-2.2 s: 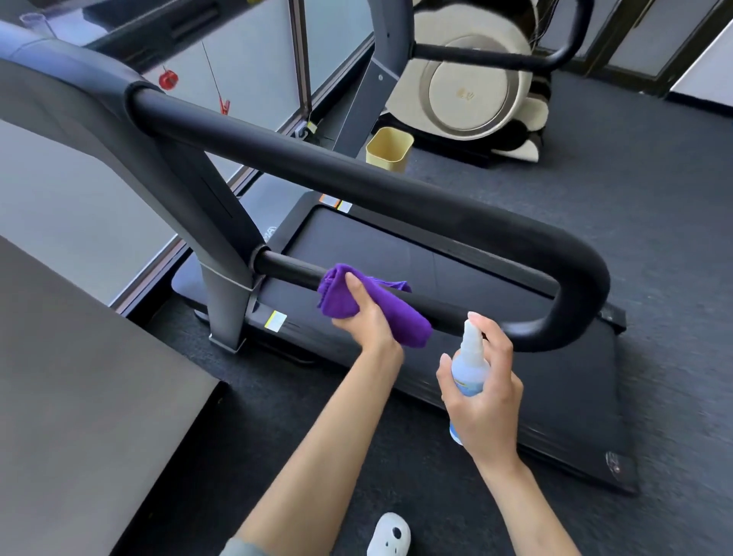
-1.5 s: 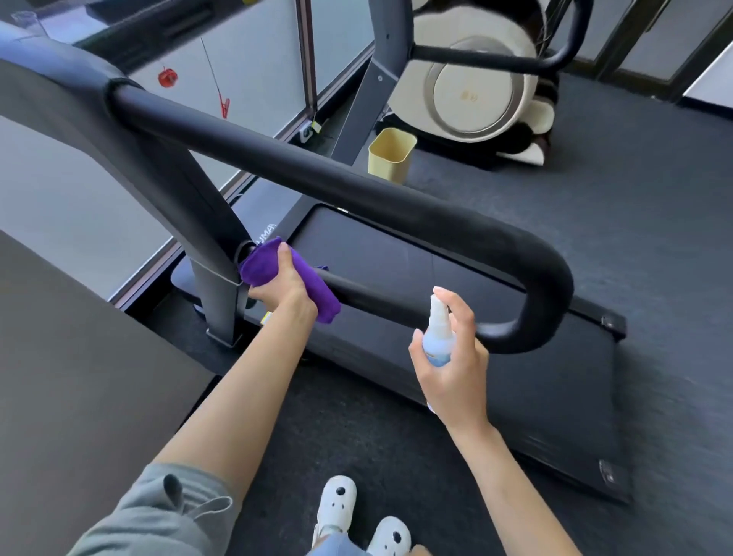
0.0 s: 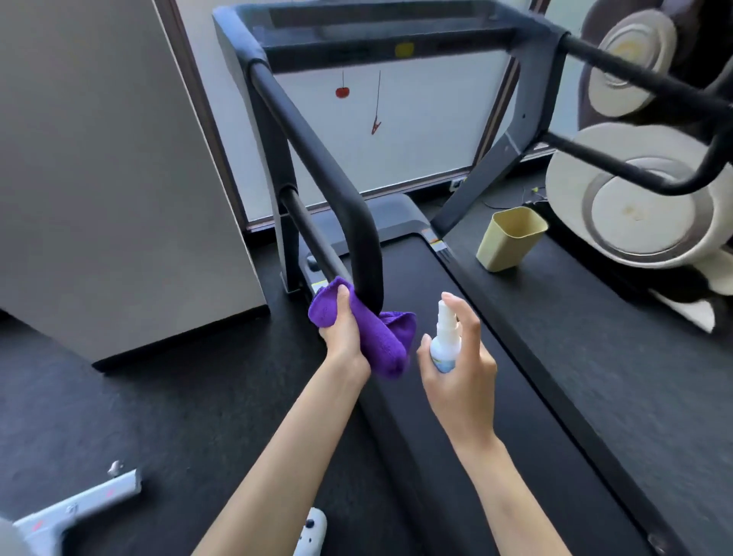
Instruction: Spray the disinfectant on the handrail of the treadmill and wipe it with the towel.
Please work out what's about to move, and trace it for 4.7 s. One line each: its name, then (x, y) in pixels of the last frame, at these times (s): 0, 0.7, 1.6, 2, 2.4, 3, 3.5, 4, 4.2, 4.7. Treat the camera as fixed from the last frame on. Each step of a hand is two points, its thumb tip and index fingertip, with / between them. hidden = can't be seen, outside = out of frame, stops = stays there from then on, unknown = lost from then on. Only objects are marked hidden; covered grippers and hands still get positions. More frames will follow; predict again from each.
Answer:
purple towel: (364, 327) (373, 301) (336, 194) (320, 178) (307, 163) (299, 163) (284, 126) (266, 88) (267, 73) (269, 37)
small white and blue spray bottle: (446, 349) (522, 365) (452, 274) (412, 206) (392, 123) (360, 65) (332, 41) outside outside outside
left hand: (348, 279)/(350, 306) (384, 266)/(311, 280) (360, 159)/(311, 138) (340, 162)/(306, 133) (324, 137)/(288, 118) (322, 145)/(281, 127) (302, 106)/(261, 85) (273, 66)/(241, 65) (265, 47)/(238, 59) (269, 8)/(235, 36)
right hand: (425, 338)/(446, 296) (490, 355)/(514, 313) (429, 268)/(446, 224) (395, 204)/(403, 155) (376, 132)/(371, 78) (346, 79)/(325, 23) (321, 55)/(298, 13) (290, 11)/outside outside outside

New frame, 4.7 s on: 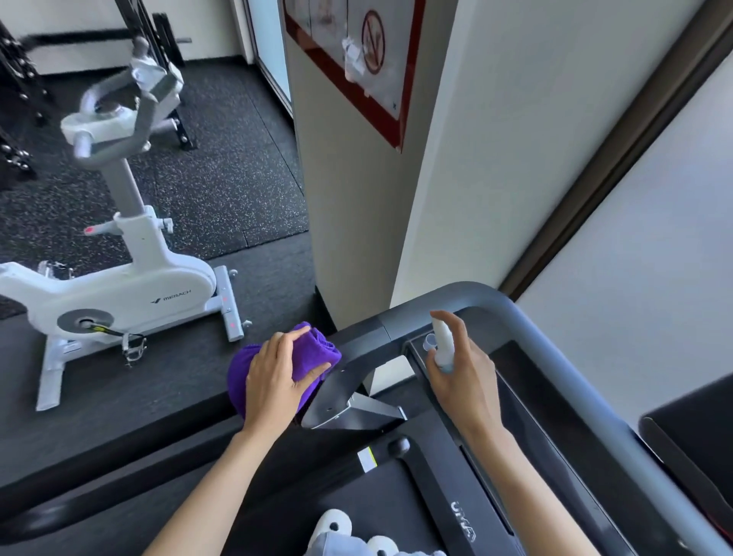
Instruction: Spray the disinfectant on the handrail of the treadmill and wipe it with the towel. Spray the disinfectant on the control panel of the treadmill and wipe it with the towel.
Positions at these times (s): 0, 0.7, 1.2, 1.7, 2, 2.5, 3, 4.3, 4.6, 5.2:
purple towel: (281, 369) (343, 341) (348, 340) (348, 340) (347, 339) (345, 339) (343, 337) (426, 300) (473, 292) (523, 329)
small white and blue spray bottle: (444, 358) (506, 341) (545, 358) (527, 415) (510, 405) (439, 337) (434, 333) (515, 389) (572, 421) (578, 440)
left hand: (329, 357)/(305, 329) (385, 318)/(358, 297) (394, 331)/(368, 308) (394, 329)/(368, 304) (395, 333)/(369, 307) (393, 335)/(369, 307) (392, 331)/(366, 305) (472, 294)/(452, 271) (521, 303)/(504, 276) (568, 361)/(568, 334)
right hand: (429, 353)/(432, 314) (494, 342)/(506, 301) (534, 356)/(551, 320) (514, 410)/(528, 369) (493, 399)/(511, 358) (434, 343)/(447, 305) (426, 341)/(439, 302) (489, 379)/(523, 340) (536, 403)/(584, 369) (545, 423)/(593, 389)

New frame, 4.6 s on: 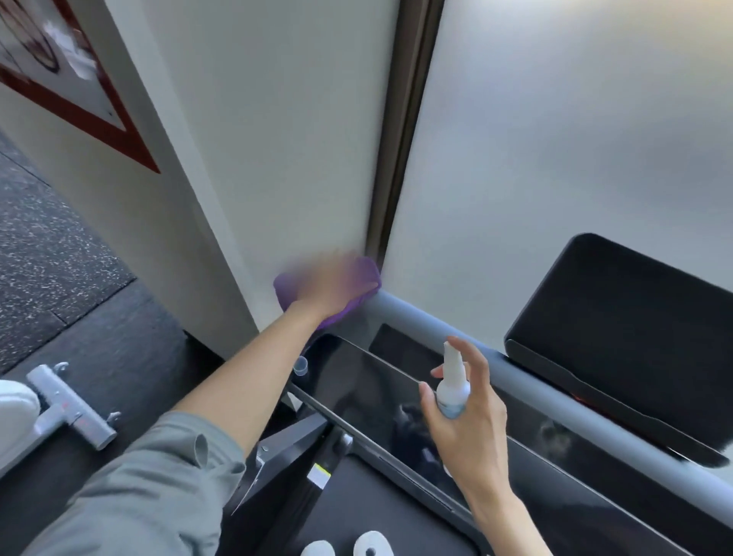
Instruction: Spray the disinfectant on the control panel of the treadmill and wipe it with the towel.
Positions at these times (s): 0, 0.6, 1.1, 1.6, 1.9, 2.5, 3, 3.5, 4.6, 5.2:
purple towel: (329, 289) (386, 308) (384, 310) (385, 309) (411, 336) (372, 367) (375, 380) (377, 382) (394, 405) (465, 465)
small white and blue spray bottle: (454, 395) (465, 409) (474, 442) (529, 488) (527, 476) (514, 478) (495, 455) (510, 475) outside outside
left hand: (375, 281)/(351, 259) (434, 321)/(425, 294) (430, 324)/(425, 296) (432, 322)/(423, 295) (463, 355)/(453, 323) (415, 395)/(412, 362) (430, 420)/(421, 375) (419, 411)/(406, 377) (451, 439)/(420, 402) (535, 500)/(487, 456)
right hand: (420, 390)/(444, 343) (435, 403)/(458, 355) (453, 430)/(460, 390) (503, 478)/(514, 432) (496, 460)/(511, 418) (481, 463)/(497, 422) (469, 439)/(485, 397) (486, 457)/(505, 414) (614, 547)/(660, 510) outside

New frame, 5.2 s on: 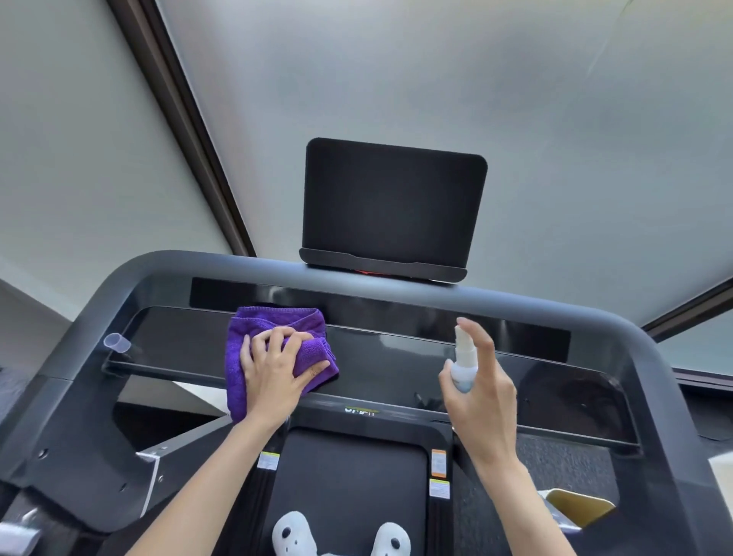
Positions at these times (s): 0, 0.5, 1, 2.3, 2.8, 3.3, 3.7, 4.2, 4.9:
purple towel: (278, 355) (287, 359) (269, 338) (332, 308) (393, 353) (363, 359) (445, 349) (433, 348) (509, 374)
small white and blue spray bottle: (464, 375) (502, 413) (510, 404) (506, 382) (502, 391) (506, 405) (628, 427) (659, 435) (662, 457)
left hand: (328, 353)/(309, 345) (336, 356)/(314, 345) (315, 325)/(289, 320) (373, 325)/(354, 301) (435, 388)/(420, 360) (418, 371)/(393, 360) (499, 367)/(469, 351) (469, 364)/(453, 344) (554, 402)/(537, 380)
right hand: (446, 365)/(460, 322) (483, 404)/(494, 360) (485, 386)/(503, 346) (484, 366)/(508, 327) (476, 374)/(504, 334) (482, 386)/(506, 344) (595, 402)/(636, 367) (633, 414)/(667, 377) (628, 428)/(675, 395)

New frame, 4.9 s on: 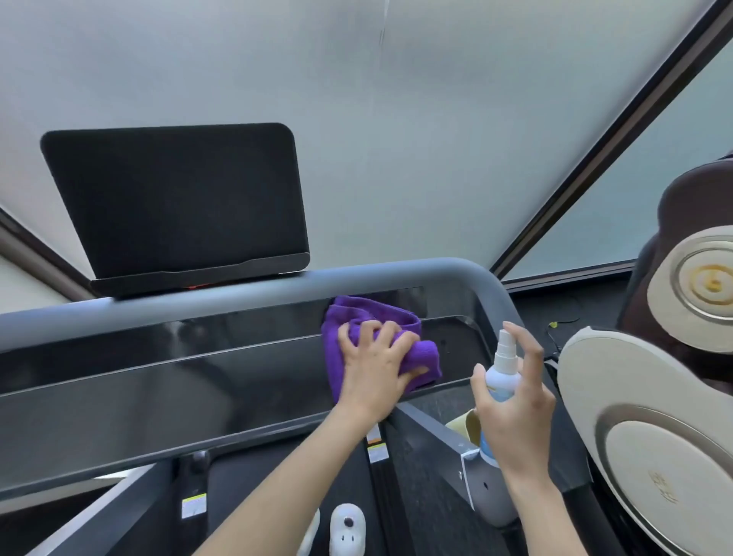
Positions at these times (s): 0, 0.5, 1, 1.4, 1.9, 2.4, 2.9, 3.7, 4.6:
purple towel: (378, 347) (421, 305) (374, 334) (411, 350) (443, 332) (399, 341) (398, 341) (469, 277) (504, 335)
small white and blue spray bottle: (502, 389) (518, 392) (531, 409) (519, 397) (574, 405) (580, 381) (610, 459) (612, 460) (638, 469)
left hand: (421, 362)/(405, 344) (458, 327)/(452, 305) (424, 337)/(406, 323) (458, 374)/(439, 352) (488, 352)/(465, 336) (447, 347)/(421, 328) (446, 346)/(419, 331) (526, 283)/(504, 269) (563, 352)/(542, 339)
right hand: (476, 369)/(501, 329) (491, 372)/(525, 334) (504, 386)/(542, 349) (494, 375)/(528, 339) (549, 382)/(591, 345) (560, 362)/(593, 322) (592, 435)/(628, 399) (583, 430)/(632, 395) (610, 439)/(664, 411)

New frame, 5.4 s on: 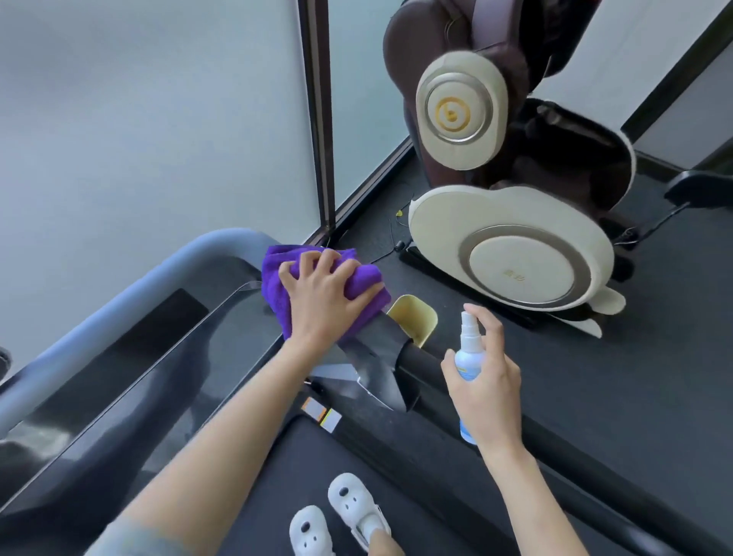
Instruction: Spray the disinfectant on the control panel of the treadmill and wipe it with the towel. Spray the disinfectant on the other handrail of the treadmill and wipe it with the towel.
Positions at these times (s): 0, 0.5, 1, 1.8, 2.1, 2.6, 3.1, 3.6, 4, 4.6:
purple towel: (323, 290) (379, 326) (310, 307) (312, 311) (331, 362) (401, 536) outside outside outside outside
small white and blue spray bottle: (470, 368) (486, 379) (506, 456) (567, 504) (615, 529) outside outside outside outside outside
left hand: (376, 283)/(353, 275) (440, 341)/(416, 332) (364, 294)/(343, 287) (366, 298)/(346, 298) (373, 332)/(353, 333) (421, 480)/(394, 474) outside outside outside outside/(554, 544)
right hand: (448, 355)/(466, 310) (464, 364)/(485, 322) (487, 442)/(504, 390) (553, 481)/(582, 437) (593, 504)/(635, 460) outside outside outside outside outside

